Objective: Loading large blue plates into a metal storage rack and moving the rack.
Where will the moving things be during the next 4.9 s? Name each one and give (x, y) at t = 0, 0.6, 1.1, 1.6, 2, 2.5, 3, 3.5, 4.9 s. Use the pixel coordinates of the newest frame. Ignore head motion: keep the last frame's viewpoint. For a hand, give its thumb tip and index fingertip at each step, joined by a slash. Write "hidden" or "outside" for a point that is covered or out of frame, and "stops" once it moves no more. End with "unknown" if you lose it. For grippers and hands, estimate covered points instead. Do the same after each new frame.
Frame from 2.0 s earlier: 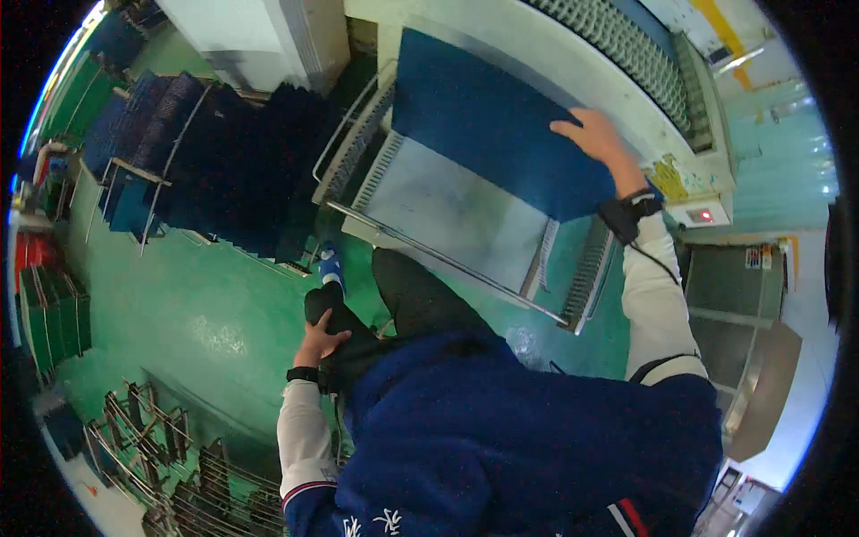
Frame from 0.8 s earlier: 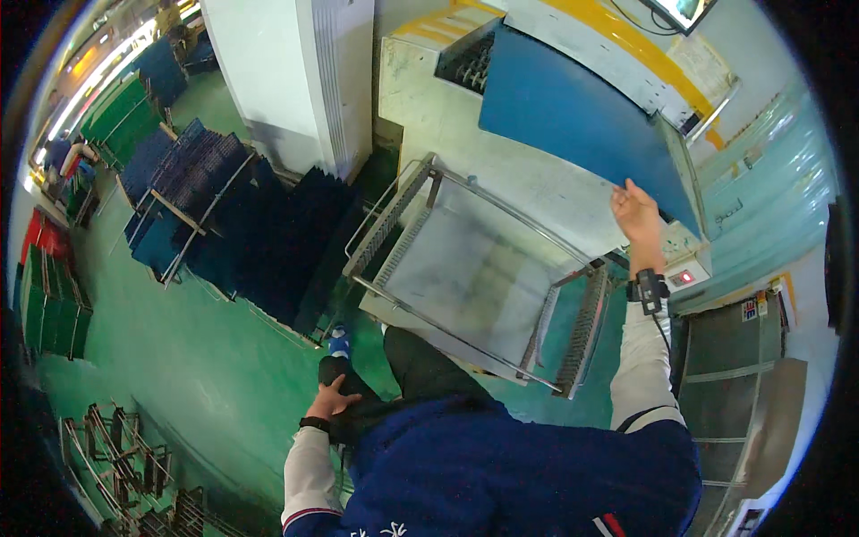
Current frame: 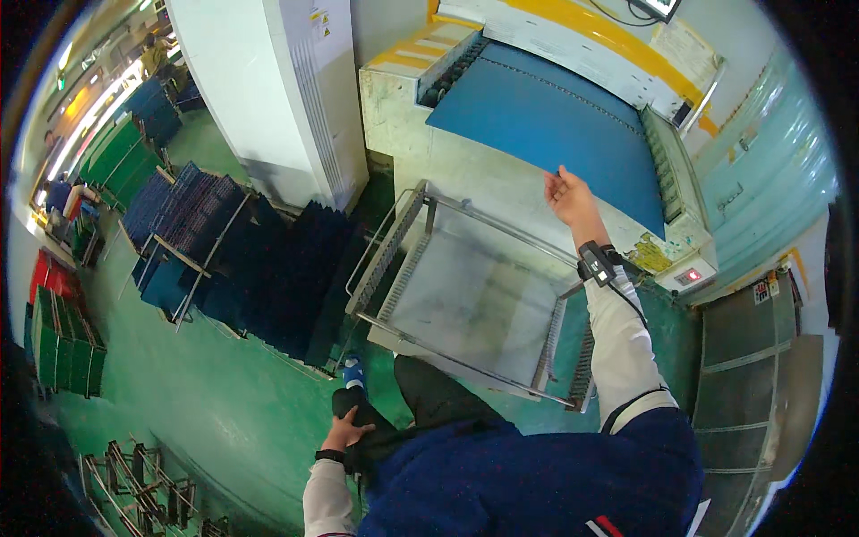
empty slotted metal rack: (472, 293) (472, 293) (472, 293) (472, 293) (472, 293) (488, 300) stops
left hand: (375, 428)/(354, 407) (376, 428)/(355, 406) (375, 430)/(353, 408) (369, 432)/(350, 410) (365, 431)/(349, 409) (367, 428)/(351, 405) (363, 418)/(352, 403) (402, 340)/(389, 339) (388, 329)/(394, 344)
right hand: (561, 166)/(556, 171) (566, 163)/(561, 171) (559, 158)/(554, 165) (554, 152)/(544, 158) (591, 207)/(580, 211) (586, 372)/(589, 391) (580, 389)/(582, 410) stops

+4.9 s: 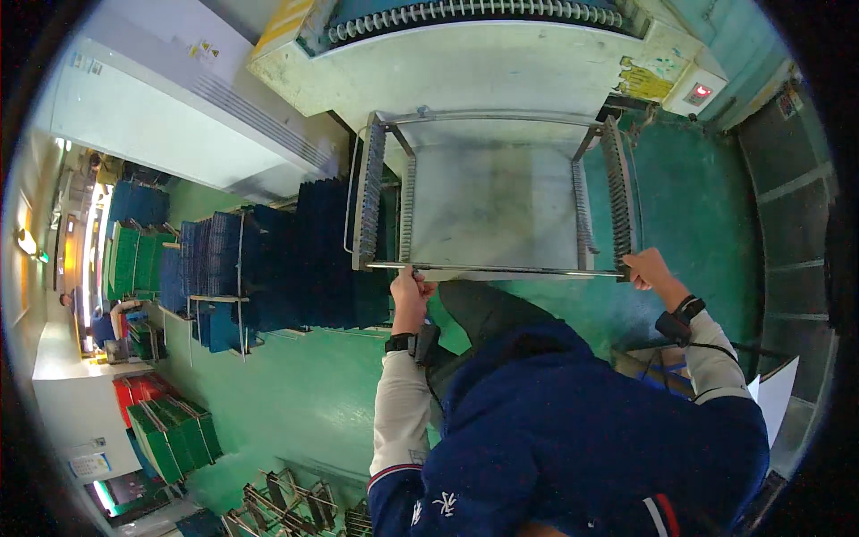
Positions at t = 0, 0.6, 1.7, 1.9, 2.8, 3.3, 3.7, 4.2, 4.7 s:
empty slotted metal rack: (494, 195) (498, 194) (486, 211) (485, 211) (466, 207) (472, 214) (492, 230) (492, 222) (481, 221)
left hand: (407, 264)/(419, 276) (405, 258)/(399, 271) (385, 261)/(360, 244) (386, 256)/(361, 242) (382, 253)/(357, 236) (380, 255)/(356, 241) (381, 256)/(355, 242) (376, 238)/(364, 244) (361, 259)/(360, 270)
right hand: (626, 257)/(635, 278) (624, 259)/(633, 278) (420, 125)/(439, 139) (411, 133)/(427, 147) (432, 137)/(436, 138) (423, 135)/(421, 140) (464, 134)/(465, 138) (630, 201)/(639, 202) (635, 212)/(627, 191)

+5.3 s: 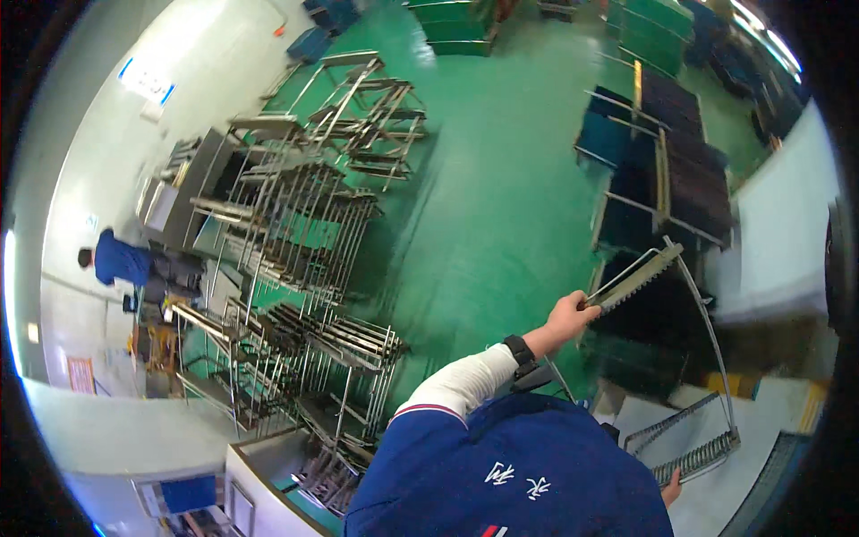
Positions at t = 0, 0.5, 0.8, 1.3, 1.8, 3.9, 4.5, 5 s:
empty slotted metal rack: (644, 376) (538, 263) (466, 223) (404, 204) (280, 185) (216, 156) (218, 153) (223, 156)
left hand: (597, 309)/(584, 312) (433, 275)/(432, 285) (391, 268)/(395, 276) (367, 284)/(372, 286) (278, 289)/(282, 288) (205, 224)/(209, 230) (212, 228)/(211, 232) (215, 247)/(213, 249)
right hand: (680, 468)/(672, 476) (668, 287)/(671, 291) (600, 190)/(607, 193) (498, 136)/(510, 138) (364, 107)/(377, 108) (248, 122)/(260, 122) (259, 118)/(268, 116) (261, 120)/(269, 116)

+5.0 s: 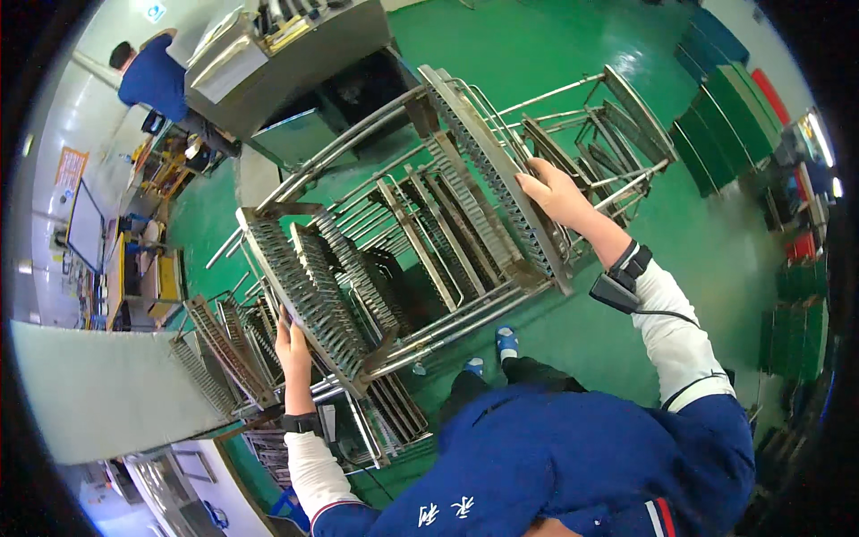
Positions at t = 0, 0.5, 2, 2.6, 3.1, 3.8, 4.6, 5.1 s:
empty slotted metal rack: (400, 235) (409, 238) (403, 238) (407, 237) (393, 230) (553, 434) stops
left hand: (292, 323)/(285, 306) (300, 322)/(284, 302) (287, 323)/(268, 302) (285, 322)/(269, 301) (286, 320)/(272, 300) (364, 366)/(353, 347) (547, 437)/(541, 433) (612, 435)/(608, 431)
right hand: (521, 178)/(530, 163) (533, 167)/(537, 165) (535, 185)/(540, 181) (538, 173)/(549, 182) (542, 188)/(551, 191) (583, 472)/(574, 481) (528, 532)/(522, 531) outside/(532, 536)

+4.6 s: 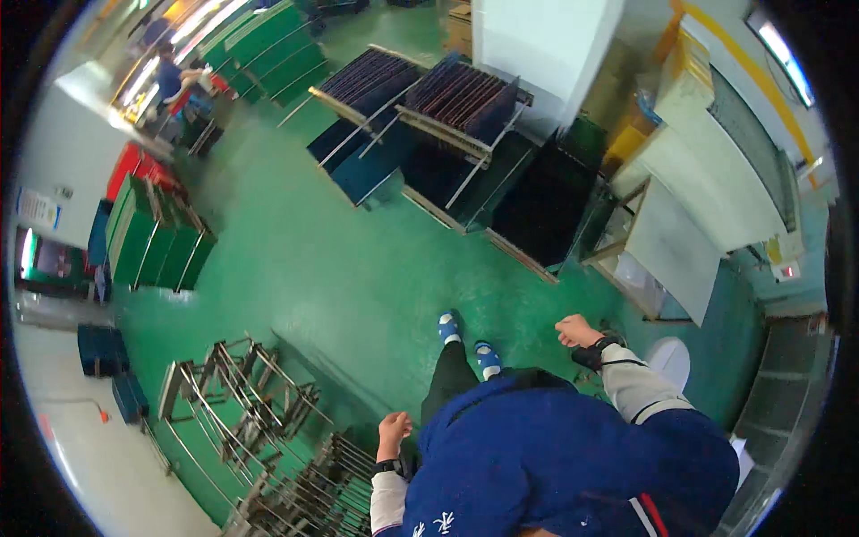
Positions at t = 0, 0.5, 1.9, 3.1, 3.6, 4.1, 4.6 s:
metal rack full of blue plates: (544, 204) (544, 204) (544, 204) (550, 204) (552, 208) (558, 200) (581, 191)
left hand: (404, 414)/(407, 415) (384, 327)/(385, 329) (500, 259)/(505, 271) (495, 249)/(496, 248) (499, 281)/(493, 282) (463, 303)/(468, 300) (459, 291)/(464, 288)
right hand: (557, 325)/(560, 331) (556, 315)/(556, 326) (611, 193)/(615, 198) (605, 179)/(606, 181) (608, 181)/(608, 185) (607, 183)/(607, 188) (629, 190)/(628, 195)

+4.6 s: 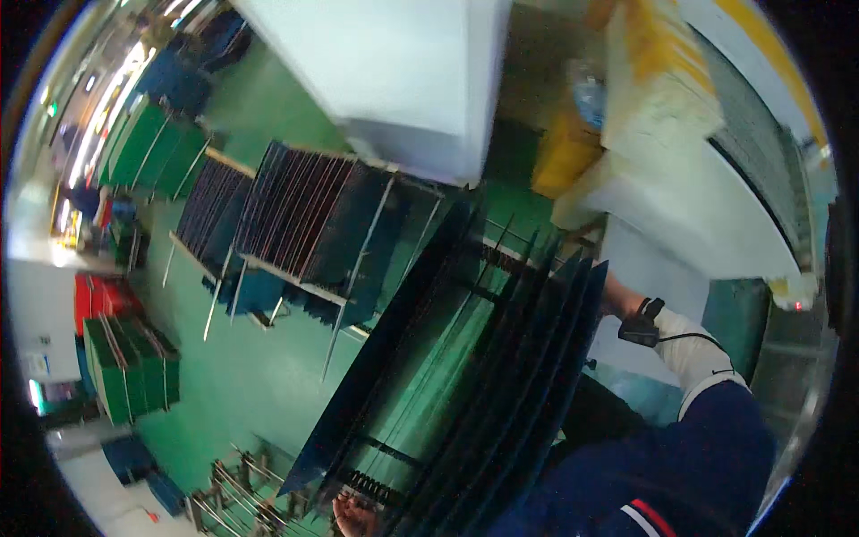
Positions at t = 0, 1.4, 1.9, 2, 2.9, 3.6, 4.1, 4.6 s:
metal rack full of blue plates: (463, 383) (708, 311) (708, 304) stops
large blue plate: hidden hidden hidden hidden (730, 351) (791, 242) (774, 165) (770, 122)
left hand: (337, 505)/(346, 492) (611, 234)/(612, 239) (590, 250)/(586, 247) (563, 268)/(559, 266) (479, 391)/(479, 390) (503, 377)/(501, 374) (512, 378)/(510, 376) (510, 393)/(506, 393)
right hand: (574, 279)/(574, 283) (714, 388)/(717, 381) (736, 393)/(731, 393) (758, 391)/(753, 392) (722, 366)/(724, 362) (806, 325)/(810, 313) (789, 229)/(785, 230) (777, 172)/(771, 168)

